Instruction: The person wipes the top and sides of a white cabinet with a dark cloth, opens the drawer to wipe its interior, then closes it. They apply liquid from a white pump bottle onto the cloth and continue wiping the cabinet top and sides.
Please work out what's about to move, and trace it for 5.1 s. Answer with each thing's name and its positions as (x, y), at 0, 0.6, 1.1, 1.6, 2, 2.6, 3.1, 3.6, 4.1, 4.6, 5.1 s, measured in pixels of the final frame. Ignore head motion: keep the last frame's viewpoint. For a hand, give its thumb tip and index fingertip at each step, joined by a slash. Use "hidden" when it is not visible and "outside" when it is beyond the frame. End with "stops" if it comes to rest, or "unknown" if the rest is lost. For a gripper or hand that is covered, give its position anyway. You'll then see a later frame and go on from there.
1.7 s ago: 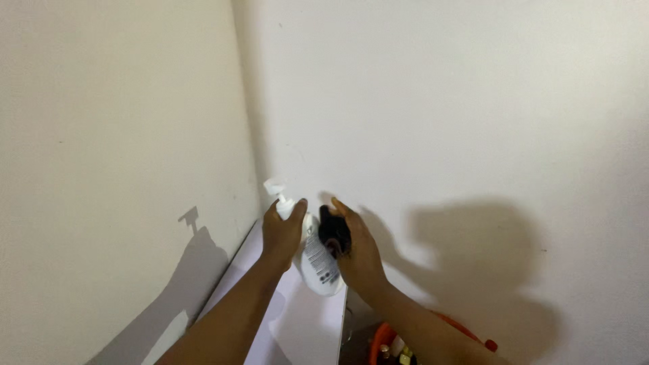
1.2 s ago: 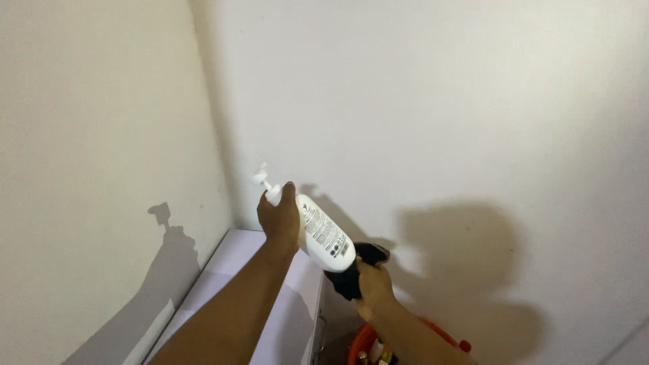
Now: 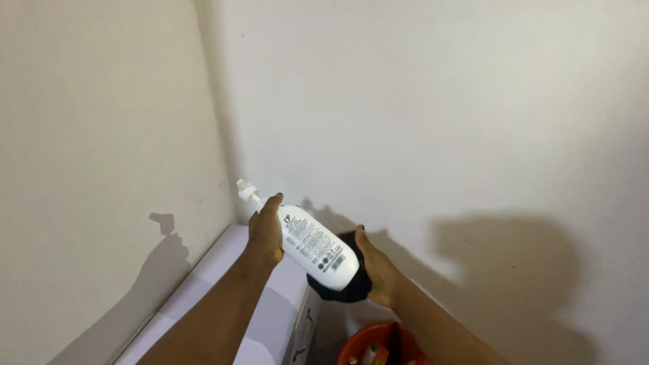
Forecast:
white pump bottle: (308, 241) (236, 261) (191, 291) (204, 290) (206, 280) (197, 285) (204, 286) (199, 285) (210, 286) stops
dark cloth: (347, 278) (346, 295) (318, 306) (300, 314) (293, 316) (280, 291) (244, 287) (227, 283) (244, 283) (242, 288) (245, 292)
left hand: (279, 196)/(289, 204) (243, 217)/(232, 212) (201, 252)/(191, 246) (215, 282)/(194, 271) (219, 277)/(199, 284) (198, 265)/(178, 264) (201, 233)/(203, 226) (208, 224)/(197, 227) (212, 220)/(203, 220) (210, 229)/(202, 223) (207, 231)/(197, 224)
right hand: (361, 229)/(336, 248) (340, 269)/(341, 281) (309, 277)/(312, 289) (289, 292)/(290, 293) (281, 292)/(285, 298) (263, 257)/(272, 237) (219, 272)/(220, 257) (205, 277)/(216, 259) (224, 277)/(220, 247) (221, 277)/(216, 250) (219, 282)/(215, 243)

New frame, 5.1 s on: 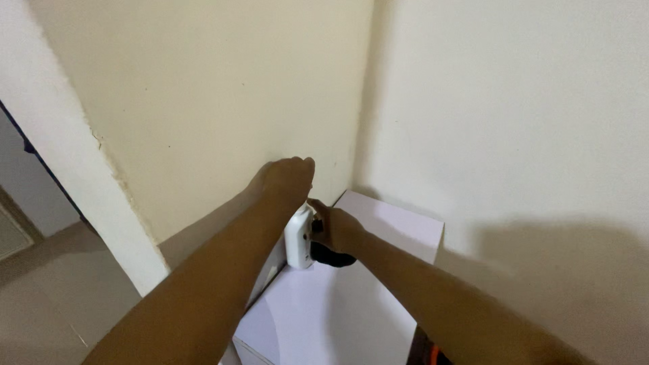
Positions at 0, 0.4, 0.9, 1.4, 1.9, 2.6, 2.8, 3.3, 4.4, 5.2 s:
dark cloth: (331, 251) (359, 247) (480, 272) (573, 337) (555, 326) (494, 364) outside hidden (506, 363) (540, 300)
orange tube with yellow-green end: hidden (456, 351) (456, 351) (456, 351) (456, 351) (456, 351) (456, 351) hidden (489, 332) (527, 315)
left hand: (308, 185)/(299, 177) (316, 188)/(303, 179) (407, 223)/(400, 224) (481, 297)/(478, 297) (537, 319)/(532, 304) (474, 301)/(476, 294) (467, 306)/(470, 299) (455, 328)/(458, 324) (455, 351)/(454, 332) (534, 348)/(532, 326)
right hand: (309, 236)/(310, 199) (339, 237)/(334, 213) (465, 252)/(461, 245) (561, 306)/(562, 311) (548, 295)/(546, 289) (479, 346)/(475, 337) (462, 352)/(461, 341) (448, 353)/(451, 337) (487, 344)/(491, 319) (544, 320)/(537, 307)

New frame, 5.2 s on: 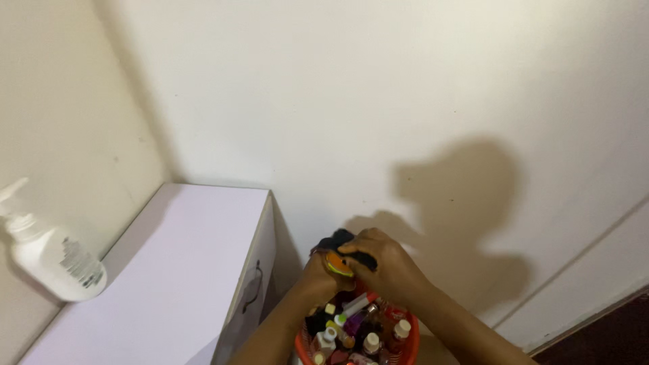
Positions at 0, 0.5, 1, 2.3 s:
dark cloth: (345, 247) (336, 256) (304, 269) (293, 254)
orange tube with yellow-green end: (339, 265) (322, 263) (293, 272) (295, 280)
left hand: (358, 290)/(359, 268) (329, 294)/(332, 267) (315, 298)/(311, 259) (306, 313)/(315, 275)
right hand: (348, 266)/(344, 255) (331, 268)/(328, 259) (294, 283)/(297, 275) (273, 257)/(289, 236)

